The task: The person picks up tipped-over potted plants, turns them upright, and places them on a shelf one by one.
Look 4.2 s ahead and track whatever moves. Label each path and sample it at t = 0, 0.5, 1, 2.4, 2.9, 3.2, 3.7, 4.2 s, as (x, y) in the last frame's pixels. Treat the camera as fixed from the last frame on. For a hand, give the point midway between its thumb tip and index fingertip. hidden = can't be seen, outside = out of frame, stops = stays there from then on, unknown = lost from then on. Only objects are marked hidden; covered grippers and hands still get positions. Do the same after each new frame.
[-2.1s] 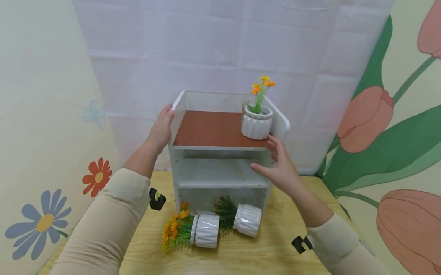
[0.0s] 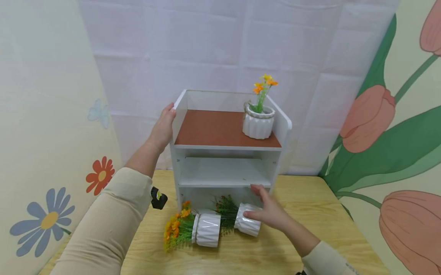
right hand: (240, 199) (238, 206) (237, 210) (233, 217) (234, 216) (236, 215) (239, 215) (244, 215)

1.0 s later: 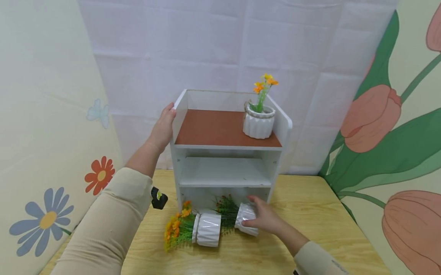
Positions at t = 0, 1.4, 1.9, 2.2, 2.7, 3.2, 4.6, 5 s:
white pot with dark leaves and small red flowers: (247, 218) (245, 218) (245, 217) (246, 217) (249, 218) (254, 218) (265, 225) (268, 228)
right hand: (237, 210) (234, 216) (234, 215) (236, 215) (239, 214) (244, 214) (258, 221) (262, 224)

